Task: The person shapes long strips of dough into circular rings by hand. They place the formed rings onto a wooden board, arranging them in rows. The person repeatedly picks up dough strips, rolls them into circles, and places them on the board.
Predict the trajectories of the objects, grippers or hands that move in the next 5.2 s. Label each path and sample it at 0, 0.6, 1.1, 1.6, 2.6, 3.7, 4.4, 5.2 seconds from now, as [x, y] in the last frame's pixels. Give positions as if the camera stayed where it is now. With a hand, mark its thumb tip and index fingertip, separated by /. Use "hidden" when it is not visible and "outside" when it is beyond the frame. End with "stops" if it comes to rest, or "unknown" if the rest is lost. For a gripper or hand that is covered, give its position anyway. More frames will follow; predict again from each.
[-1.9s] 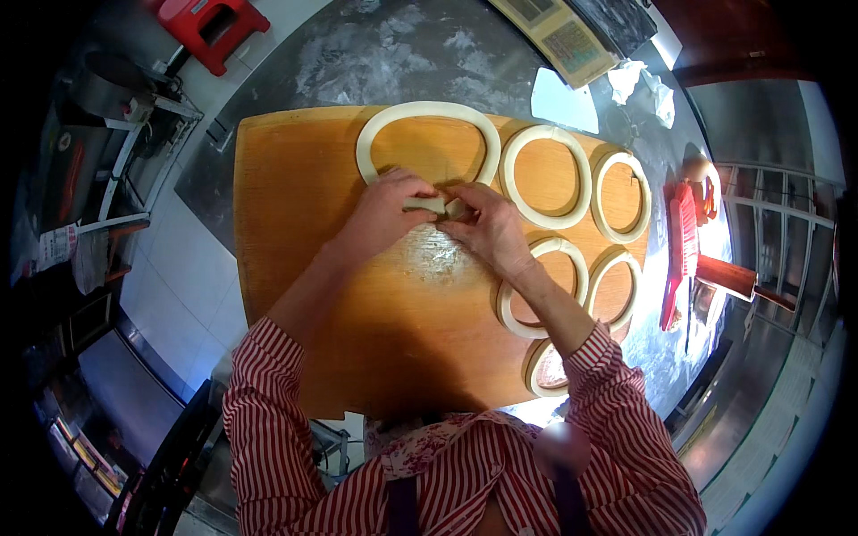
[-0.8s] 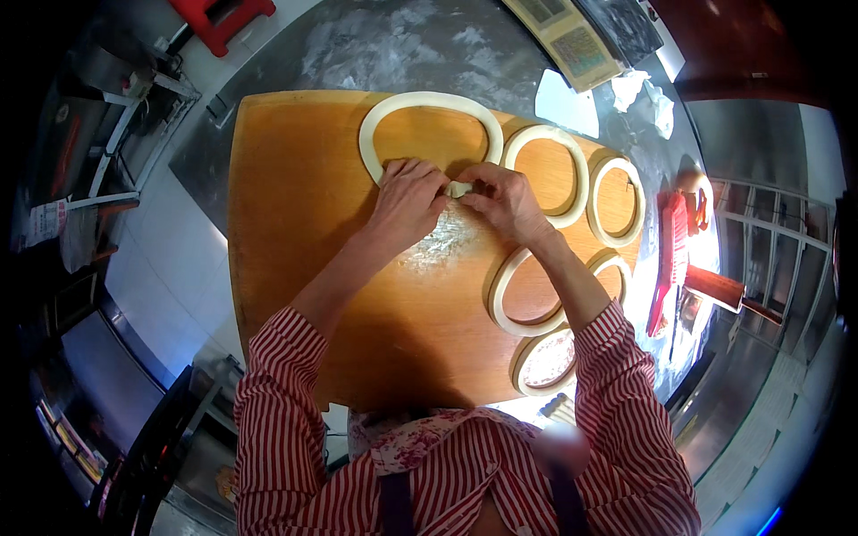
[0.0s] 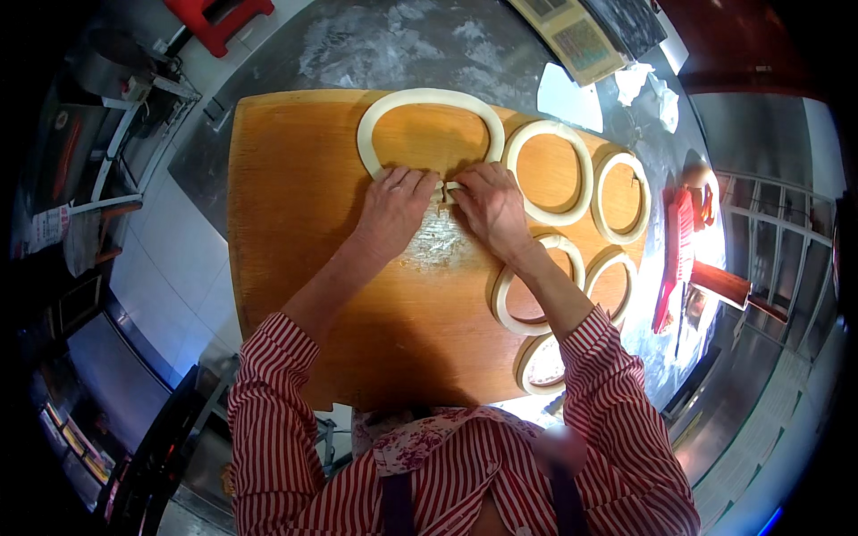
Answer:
left hand: [425, 193]/[430, 178] [433, 196]/[430, 183] [434, 195]/[432, 186] [426, 200]/[432, 178] [430, 198]/[428, 186] [415, 188]/[434, 148] [444, 193]/[451, 161] [383, 118]/[372, 97]
right hand: [458, 193]/[457, 181] [454, 191]/[453, 181] [453, 194]/[453, 184] [449, 204]/[449, 185] [459, 198]/[456, 184] [439, 204]/[441, 190] [483, 232]/[479, 202] [480, 121]/[491, 107]

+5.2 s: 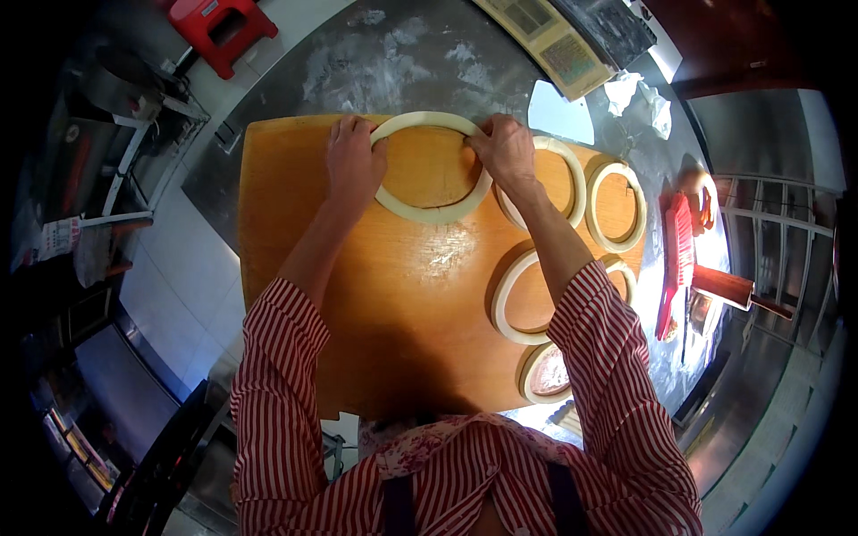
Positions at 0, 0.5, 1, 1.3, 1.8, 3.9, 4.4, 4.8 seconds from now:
pale dough ring: [430, 166] [448, 122] [420, 198] [419, 198] [427, 179] [425, 168] stops
pale dough strip: hidden hidden hidden hidden hidden [608, 445] [592, 437] [587, 444]
left hand: [383, 142]/[372, 122] [380, 146]/[394, 102] [420, 150]/[425, 128] [416, 152]/[419, 132] [421, 133]/[424, 108] [529, 410]/[556, 390] [556, 434]/[579, 421] [548, 431]/[568, 415]
right hand: [474, 141]/[484, 127] [515, 156]/[507, 130] [449, 174]/[463, 146] [459, 188]/[472, 175] [474, 153]/[482, 142] [591, 392]/[595, 381] [576, 432]/[594, 424] [575, 438]/[595, 431]

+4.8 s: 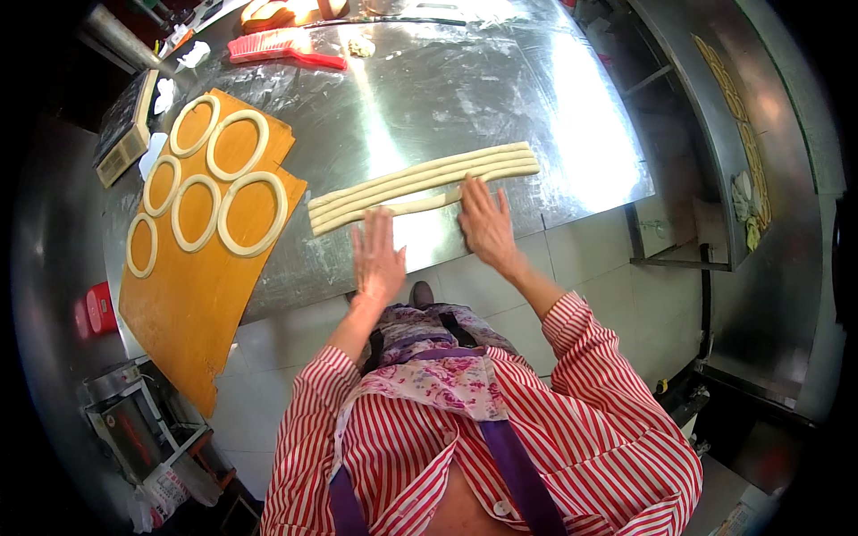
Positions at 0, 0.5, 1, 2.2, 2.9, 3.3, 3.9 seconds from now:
pale dough strip: [429, 204] [427, 205] [426, 205] [149, 299] [150, 302] [152, 297] [151, 295]
left hand: [401, 245]/[385, 211] [372, 251]/[355, 222] [355, 258]/[346, 236] [169, 329]/[163, 330] [183, 340]/[180, 327] [196, 319]/[189, 306] [196, 317]/[189, 306]
right hand: [463, 212]/[469, 179] [494, 214]/[496, 185] [525, 196]/[518, 177] [194, 269]/[197, 260] [199, 283]/[192, 288] [173, 266]/[171, 256] [192, 288]/[182, 288]

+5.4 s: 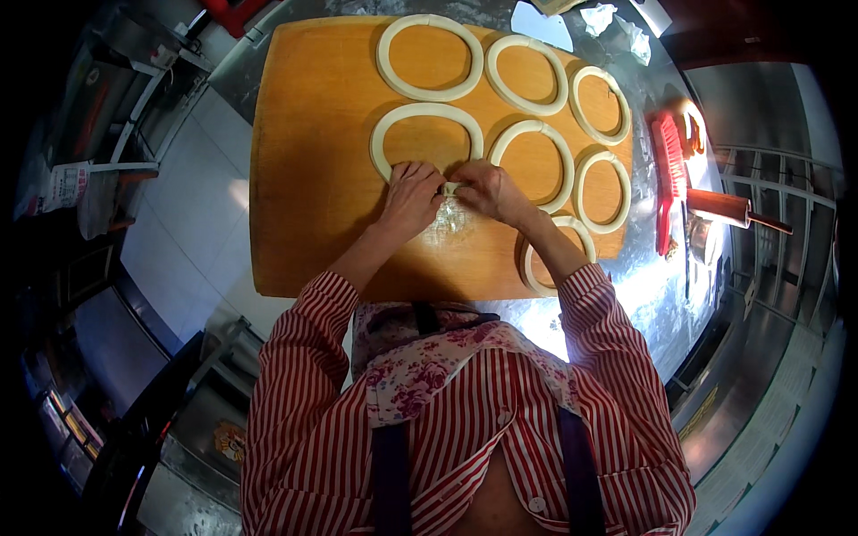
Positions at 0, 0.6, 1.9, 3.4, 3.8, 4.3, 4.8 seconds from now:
left hand: [439, 199]/[440, 184] [422, 202]/[428, 188] [432, 195]/[433, 186] [432, 194]/[432, 187] [431, 198]/[433, 186] [414, 196]/[433, 159] [416, 191]/[443, 156]
right hand: [458, 192]/[454, 177] [454, 197]/[451, 184] [447, 196]/[445, 186] [448, 195]/[446, 187] [449, 199]/[447, 184] [440, 202]/[441, 190] [440, 222]/[438, 200]

